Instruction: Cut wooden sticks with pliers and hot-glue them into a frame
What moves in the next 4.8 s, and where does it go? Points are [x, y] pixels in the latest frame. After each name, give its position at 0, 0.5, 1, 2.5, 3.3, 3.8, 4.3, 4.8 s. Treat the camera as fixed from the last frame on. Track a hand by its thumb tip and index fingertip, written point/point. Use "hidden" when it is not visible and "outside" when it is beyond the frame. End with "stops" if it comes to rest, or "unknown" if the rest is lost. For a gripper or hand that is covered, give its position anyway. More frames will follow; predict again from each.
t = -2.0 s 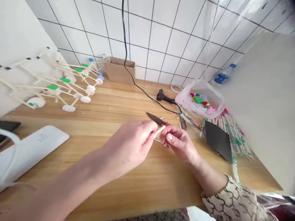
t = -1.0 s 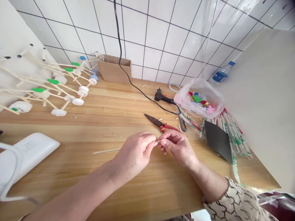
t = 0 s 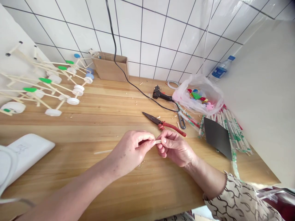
long wooden stick: [110, 151] [105, 153] [105, 153] [130, 106] [162, 119] [167, 130] [170, 134] [169, 135]
short wooden stick piece: [157, 142] [156, 142] [155, 144] [154, 136] [153, 143] hidden hidden hidden
left hand: [156, 140]/[152, 155] [157, 141]/[153, 156] [155, 142]/[146, 156] [156, 135]/[156, 138] [153, 144]/[155, 150] [151, 147]/[153, 153] [151, 148]/[154, 153] [151, 149]/[155, 155]
right hand: [161, 139]/[163, 142] [161, 139]/[160, 140] [159, 141]/[161, 143] [156, 141]/[153, 144] [153, 147]/[152, 151] [154, 150]/[153, 152] [157, 151]/[154, 155] [156, 151]/[152, 156]

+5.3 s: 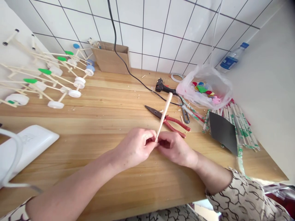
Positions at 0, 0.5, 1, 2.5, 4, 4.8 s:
long wooden stick: [164, 117] [152, 107] [156, 107] [181, 118] [179, 115] [167, 102]
short wooden stick piece: hidden [156, 138] [157, 136] hidden hidden [156, 131]
left hand: [155, 142]/[158, 148] [158, 142]/[156, 146] [160, 139]/[154, 146] [156, 138]/[157, 145] [161, 139]/[161, 147] [162, 132]/[160, 139]
right hand: [156, 146]/[155, 150] [154, 152]/[152, 150] [153, 149]/[157, 149] [157, 139]/[159, 140] [159, 134]/[161, 138] [156, 140]/[155, 134]

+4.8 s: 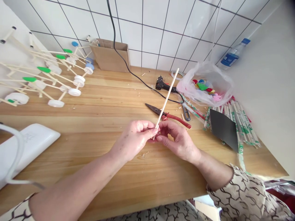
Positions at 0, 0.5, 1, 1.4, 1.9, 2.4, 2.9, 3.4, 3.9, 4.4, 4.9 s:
red-handled pliers: [165, 115] [165, 115] [165, 115] [165, 115] [165, 115] [165, 115] [165, 115] [165, 115] [166, 117] [165, 115] [160, 121]
long wooden stick: [167, 99] [168, 101] [172, 104] [174, 110] [177, 111] [177, 111] [179, 109] [173, 101] [163, 94] [142, 76] [150, 89]
short wooden stick piece: [157, 128] [158, 130] [159, 131] hidden hidden hidden hidden [158, 126] [150, 118] [134, 104] [139, 110]
left hand: [163, 130]/[161, 136] [163, 132]/[162, 138] [162, 134]/[163, 139] [163, 136]/[163, 141] [162, 136]/[163, 142] [163, 135]/[165, 141] [164, 135]/[165, 142] [160, 130]/[160, 137] [153, 121]/[152, 126] [139, 107]/[138, 110] [141, 115]/[141, 120]
right hand: [157, 137]/[156, 131] [156, 137]/[158, 134] [160, 134]/[159, 130] [160, 134]/[161, 133] [159, 132]/[164, 135] [160, 130]/[165, 134] [162, 130]/[165, 133] [167, 122]/[168, 123] [171, 125]/[171, 126] [173, 125]/[168, 127] [170, 132]/[165, 135]

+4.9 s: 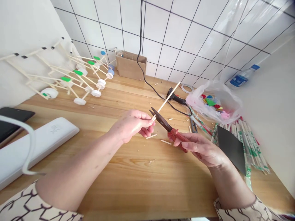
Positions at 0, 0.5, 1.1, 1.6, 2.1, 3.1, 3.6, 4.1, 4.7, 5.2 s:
red-handled pliers: [172, 131] [169, 134] [168, 136] [169, 136] [169, 138] [170, 140] [177, 131] [177, 130] [177, 131] [173, 133]
long wooden stick: [166, 101] [175, 114] [175, 116] [175, 116] [181, 118] [173, 98] [169, 89] [169, 89] [169, 89] [169, 86]
short wooden stick piece: [153, 118] [159, 129] [158, 131] [158, 130] [160, 133] [157, 133] [155, 124] [150, 123] [147, 115] [145, 111]
short wooden stick piece: hidden hidden hidden hidden hidden [157, 132] [154, 122] [150, 123] [145, 124] [145, 124]
left hand: [154, 123]/[154, 128] [159, 133]/[158, 138] [158, 134]/[156, 139] [158, 133]/[156, 139] [161, 134]/[159, 141] [157, 135]/[155, 140] [158, 126]/[154, 130] [152, 124]/[149, 128] [149, 118]/[147, 121] [146, 115]/[146, 115]
right hand: [181, 144]/[175, 146] [179, 147]/[174, 149] [177, 149]/[168, 143] [175, 154]/[171, 137] unknown

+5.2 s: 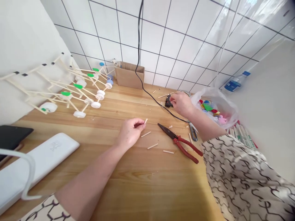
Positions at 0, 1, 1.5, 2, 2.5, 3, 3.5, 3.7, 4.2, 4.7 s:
long wooden stick: [168, 95] [171, 107] [189, 145] [190, 136] [185, 144] [174, 151] [170, 149] [186, 145] [189, 148] [189, 150]
short wooden stick piece: [146, 121] [148, 120] [164, 149] [170, 144] hidden hidden hidden [165, 153] [174, 150] [175, 154]
left hand: [147, 125]/[147, 125] [154, 124]/[150, 124] [171, 151]/[165, 150] [175, 151]/[169, 153] [172, 156]/[168, 156] [161, 153]/[162, 155] [163, 148]/[164, 149] [166, 151]/[166, 153] [177, 157]/[176, 158] [177, 159]/[175, 163]
right hand: [173, 103]/[170, 104] [159, 110]/[153, 110] [172, 147]/[166, 148] [179, 143]/[184, 145] [165, 152]/[167, 153] [163, 158]/[161, 160] [163, 158]/[163, 160] [166, 153]/[169, 155] [178, 145]/[179, 146] [178, 148]/[179, 149]

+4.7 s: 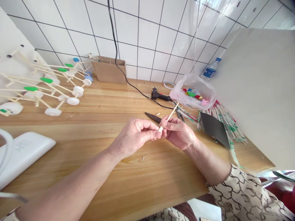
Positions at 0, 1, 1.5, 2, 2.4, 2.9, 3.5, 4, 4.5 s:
long wooden stick: [169, 117] [171, 115] [173, 114] [172, 114] [170, 116] [172, 115] [172, 115] [174, 114] [170, 111]
left hand: [162, 134]/[162, 138] [161, 130]/[161, 135] [160, 134]/[158, 138] [158, 133]/[155, 138] [158, 129]/[159, 134] [161, 127]/[162, 131] [162, 128]/[163, 132] [163, 132]/[160, 133] [160, 132]/[157, 135]
right hand: [162, 122]/[164, 125] [163, 121]/[165, 123] [158, 127]/[161, 126] [157, 124]/[159, 127] [161, 121]/[163, 124] [163, 118]/[165, 122] [165, 118]/[166, 122] [159, 124]/[162, 127] [159, 123]/[159, 127]

